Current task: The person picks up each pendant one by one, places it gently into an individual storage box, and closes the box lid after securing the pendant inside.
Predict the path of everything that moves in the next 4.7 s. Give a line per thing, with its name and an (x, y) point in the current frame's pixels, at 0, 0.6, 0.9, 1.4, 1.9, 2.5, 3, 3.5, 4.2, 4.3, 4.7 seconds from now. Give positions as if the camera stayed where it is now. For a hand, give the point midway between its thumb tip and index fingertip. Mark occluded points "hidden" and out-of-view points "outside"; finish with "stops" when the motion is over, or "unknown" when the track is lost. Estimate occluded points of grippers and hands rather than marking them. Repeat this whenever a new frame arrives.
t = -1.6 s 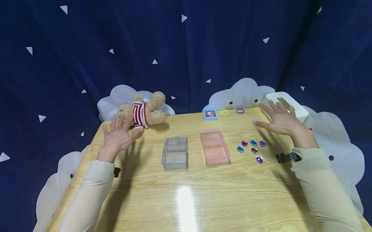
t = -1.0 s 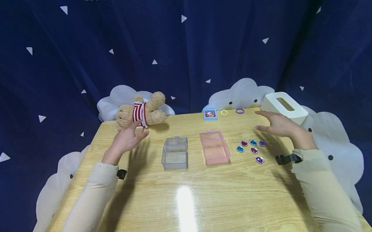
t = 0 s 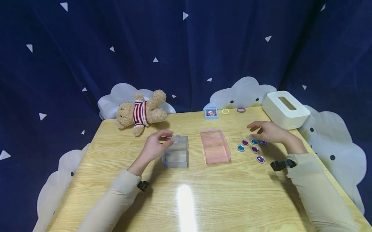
magenta teardrop gem pendant: (245, 142) (245, 142) (245, 142) (245, 142) (245, 143) (243, 139) (233, 137) (224, 142) (220, 150) stops
left hand: (175, 137) (196, 144) (205, 148) (209, 151) stops
right hand: (250, 132) (247, 136) (246, 138) (246, 141) (245, 142) (243, 139) (234, 138) (226, 143) (221, 151) stops

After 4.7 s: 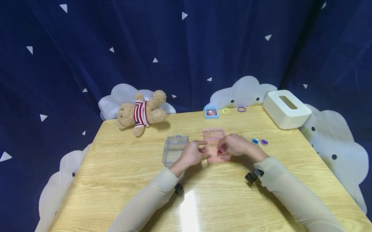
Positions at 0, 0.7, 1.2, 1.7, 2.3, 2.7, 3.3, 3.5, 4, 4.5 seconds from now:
blue teardrop gem pendant: (242, 148) (242, 148) (242, 148) (242, 148) (241, 148) (241, 148) (240, 143) (237, 141) (227, 143) (221, 148)
right hand: (221, 153) (222, 152) (227, 143) (237, 141) (242, 147) (242, 148) (240, 144) (238, 142) (229, 144) (223, 149)

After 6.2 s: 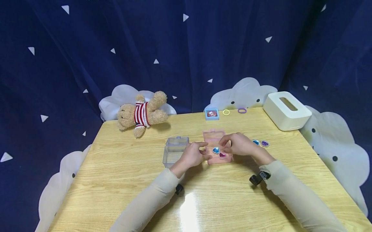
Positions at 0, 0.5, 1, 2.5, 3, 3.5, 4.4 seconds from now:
magenta teardrop gem pendant: (257, 152) (257, 152) (257, 152) (255, 150) (248, 144) (235, 141) (222, 147)
right hand: (223, 148) (233, 140) (247, 143) (255, 150) (249, 146) (236, 142) (223, 149)

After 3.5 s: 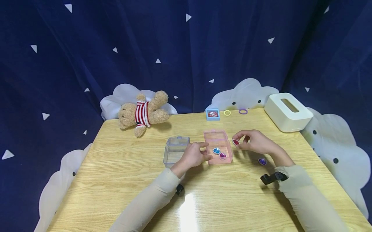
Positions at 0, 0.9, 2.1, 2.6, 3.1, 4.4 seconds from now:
magenta teardrop gem pendant: (236, 142) (223, 148) (224, 151) stops
left hand: (212, 150) (212, 151) (212, 150) (212, 149) (205, 145) (172, 151)
right hand: (237, 143) (224, 149) (223, 151) (225, 147) (230, 141) (247, 138)

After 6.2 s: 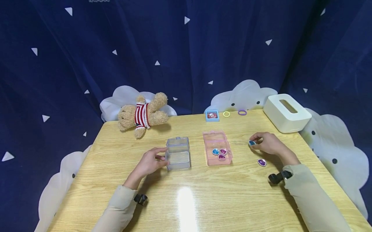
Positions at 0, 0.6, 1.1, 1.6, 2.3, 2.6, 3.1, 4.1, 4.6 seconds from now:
blue teardrop gem pendant: (252, 143) (241, 138) (229, 139) (213, 144) (194, 149) (187, 151) (183, 153) (182, 158) (185, 161)
right hand: (252, 144) (243, 139) (231, 140) (214, 145) (195, 149) (188, 152) (184, 154) stops

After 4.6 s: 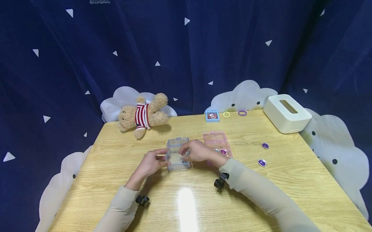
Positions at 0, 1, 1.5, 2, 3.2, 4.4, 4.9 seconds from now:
purple teardrop gem pendant: (265, 146) (265, 146) hidden hidden (265, 145) (238, 135) (222, 136)
right hand: (183, 157) (209, 143) (231, 139) (248, 138) (265, 145) (239, 136) (224, 137)

